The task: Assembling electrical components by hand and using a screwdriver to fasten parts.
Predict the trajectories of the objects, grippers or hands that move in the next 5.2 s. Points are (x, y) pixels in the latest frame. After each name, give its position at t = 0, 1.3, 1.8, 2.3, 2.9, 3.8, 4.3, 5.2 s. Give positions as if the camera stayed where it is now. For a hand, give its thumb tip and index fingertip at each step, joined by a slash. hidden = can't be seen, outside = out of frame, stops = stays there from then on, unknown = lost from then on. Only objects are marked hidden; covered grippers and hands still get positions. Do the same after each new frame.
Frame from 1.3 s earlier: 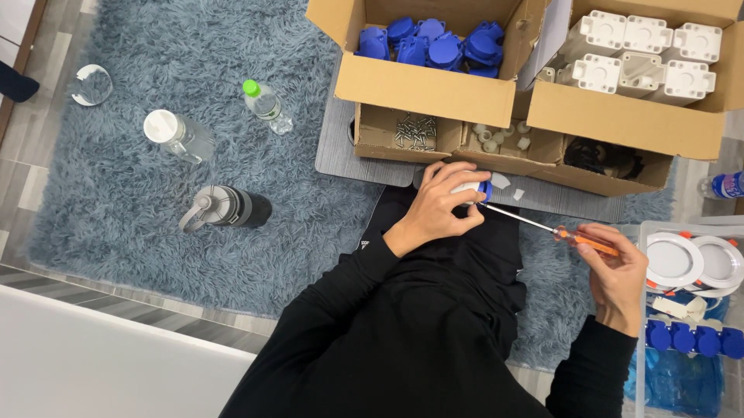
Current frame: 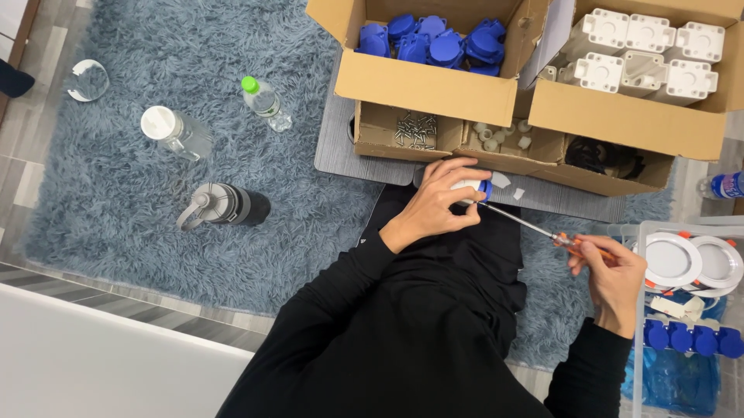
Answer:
orange-handled screwdriver: (558, 238) (574, 240) (580, 233) (580, 236) (564, 242) (559, 237) (552, 237) (547, 239)
left hand: (472, 206)/(477, 202) (427, 139)/(423, 141) (476, 211)/(486, 173) (464, 207)/(484, 185) (475, 208)/(482, 191) (475, 205)/(487, 192) (475, 206)/(487, 195) (469, 206)/(483, 199)
right hand: (584, 243)/(580, 236) (595, 258)/(607, 247) (599, 257)/(612, 240) (626, 251)/(626, 245) (605, 253)/(606, 249) (600, 244)/(595, 241) (594, 233)/(573, 247) (590, 237)/(566, 235)

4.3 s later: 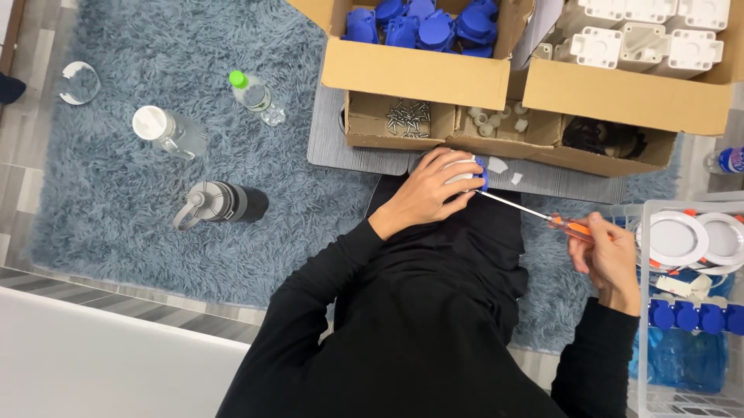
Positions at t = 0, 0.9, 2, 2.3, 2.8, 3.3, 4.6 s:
left hand: (470, 192)/(481, 180) (464, 192)/(478, 184) (464, 191)/(478, 183) (464, 192)/(477, 186) (465, 193)/(477, 186) (466, 193)/(477, 186) (433, 152)/(437, 149)
right hand: (594, 214)/(573, 229) (589, 218)/(565, 217) (573, 230)/(572, 213) (573, 233)/(582, 210) (571, 232)/(580, 213) (574, 232)/(583, 210) (575, 242)/(579, 230)

